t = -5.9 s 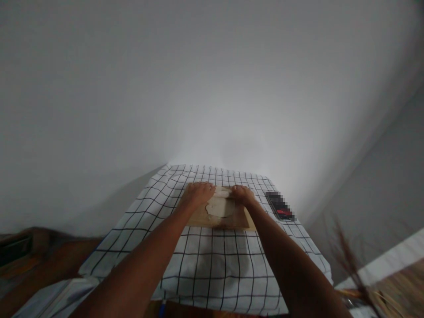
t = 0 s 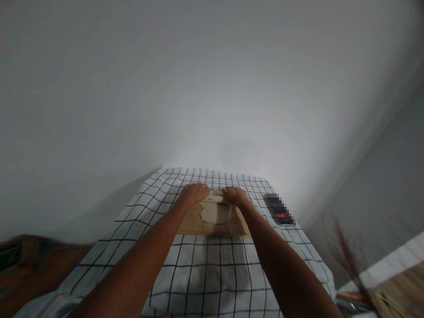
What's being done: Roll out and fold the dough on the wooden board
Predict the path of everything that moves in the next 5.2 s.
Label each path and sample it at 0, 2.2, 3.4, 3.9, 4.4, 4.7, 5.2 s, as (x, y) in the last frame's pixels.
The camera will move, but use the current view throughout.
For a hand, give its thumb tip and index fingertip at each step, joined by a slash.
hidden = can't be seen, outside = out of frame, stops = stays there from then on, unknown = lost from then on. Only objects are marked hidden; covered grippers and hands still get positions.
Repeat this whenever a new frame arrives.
wooden rolling pin: (216, 198) (215, 198) (214, 200) (214, 197) (214, 198) (213, 200) (213, 207)
left hand: (207, 189)/(206, 191) (208, 191)/(207, 189) (209, 194)/(207, 193) (209, 189)/(205, 191) (206, 192)/(207, 190) (204, 197)/(209, 191) (203, 205)/(207, 200)

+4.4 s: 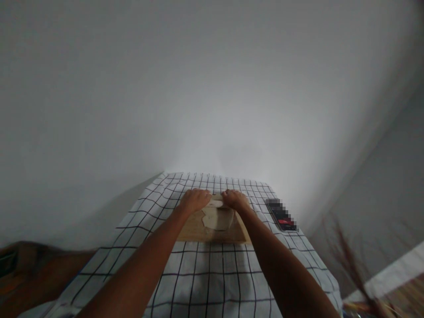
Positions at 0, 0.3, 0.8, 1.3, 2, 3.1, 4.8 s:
wooden rolling pin: (216, 203) (215, 206) (215, 212) (215, 206) (217, 201) (217, 208) (218, 195)
left hand: (208, 197)/(209, 195) (206, 202)/(211, 196) (205, 211)/(210, 205) (211, 198)/(210, 197) (212, 193)/(209, 197) (211, 202)/(210, 201) (215, 183)/(210, 186)
right hand: (225, 197)/(225, 197) (227, 199)/(226, 200) (227, 205)/(227, 204) (227, 197)/(227, 201) (227, 190)/(229, 193) (228, 202)/(228, 204) (227, 185)/(229, 185)

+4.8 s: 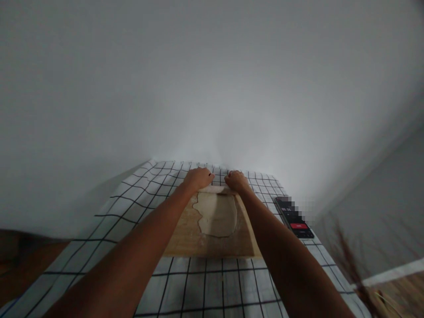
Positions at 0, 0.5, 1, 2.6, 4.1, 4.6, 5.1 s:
wooden rolling pin: (217, 189) (217, 193) hidden (217, 201) (214, 220) (212, 233) (213, 211)

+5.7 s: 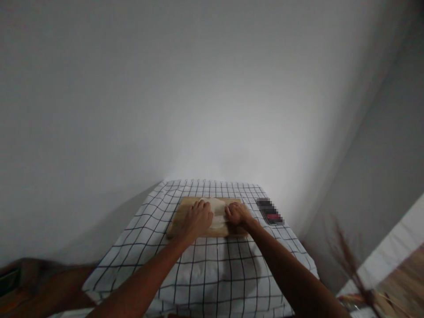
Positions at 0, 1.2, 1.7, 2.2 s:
wooden rolling pin: (218, 219) (218, 223) (218, 215) (220, 229)
left hand: (211, 211)/(211, 211) (210, 217)/(212, 208) (210, 209)/(209, 201) (211, 216)/(212, 205)
right hand: (226, 207)/(229, 212) (228, 213)/(228, 211) (227, 205)/(225, 202) (228, 221)/(229, 214)

